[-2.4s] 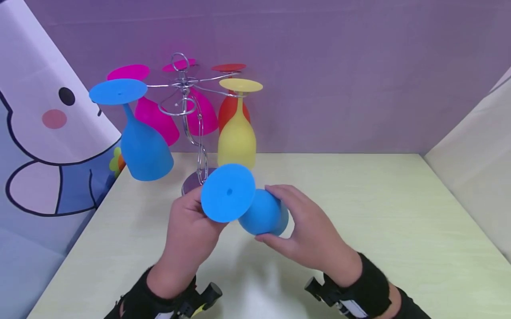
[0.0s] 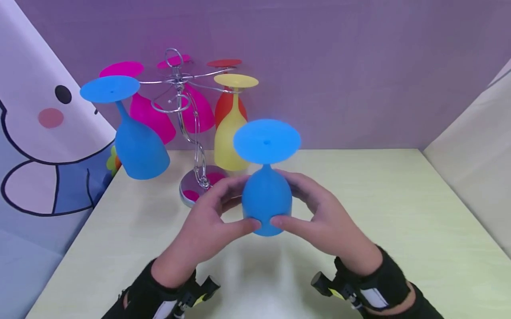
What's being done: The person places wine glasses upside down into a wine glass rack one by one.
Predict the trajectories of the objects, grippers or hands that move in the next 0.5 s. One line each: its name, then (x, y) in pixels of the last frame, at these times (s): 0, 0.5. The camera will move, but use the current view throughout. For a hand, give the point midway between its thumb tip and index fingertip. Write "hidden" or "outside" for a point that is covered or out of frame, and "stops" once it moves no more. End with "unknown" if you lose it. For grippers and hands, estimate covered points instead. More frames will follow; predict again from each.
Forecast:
blue plastic wine glass: (267, 176) (257, 168)
left hand: (254, 196) (245, 189)

